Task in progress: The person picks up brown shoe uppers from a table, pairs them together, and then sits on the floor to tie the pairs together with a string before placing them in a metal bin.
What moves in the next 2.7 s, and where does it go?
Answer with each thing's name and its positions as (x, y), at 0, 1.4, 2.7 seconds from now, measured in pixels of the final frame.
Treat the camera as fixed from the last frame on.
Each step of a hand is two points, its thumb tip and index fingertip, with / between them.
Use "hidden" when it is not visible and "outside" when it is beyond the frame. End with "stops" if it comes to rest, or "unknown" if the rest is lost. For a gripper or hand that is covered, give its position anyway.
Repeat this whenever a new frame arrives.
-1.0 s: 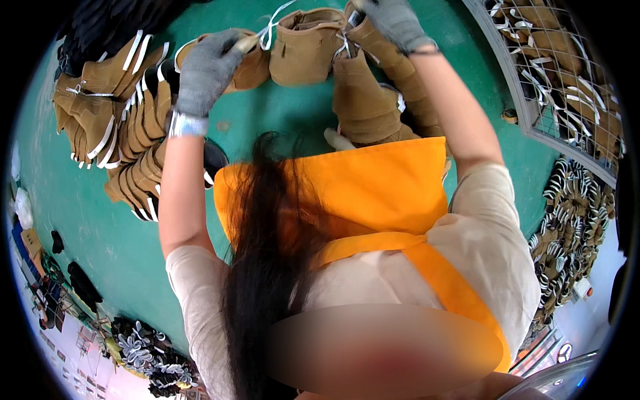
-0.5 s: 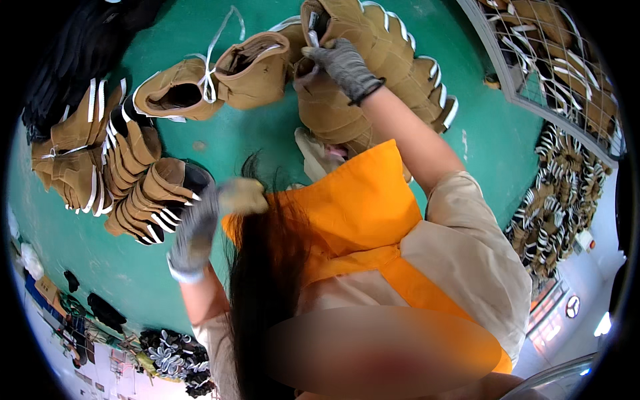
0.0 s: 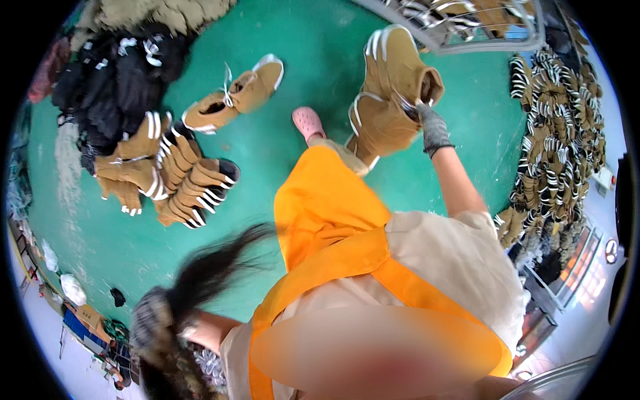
tied bundle of brown shoe uppers: (390, 95) (569, 226) hidden
left hand: (185, 258)/(184, 254) (517, 210)/(517, 200) (562, 50)/(555, 45)
right hand: (418, 99)/(415, 107) (588, 273)/(584, 272) unknown

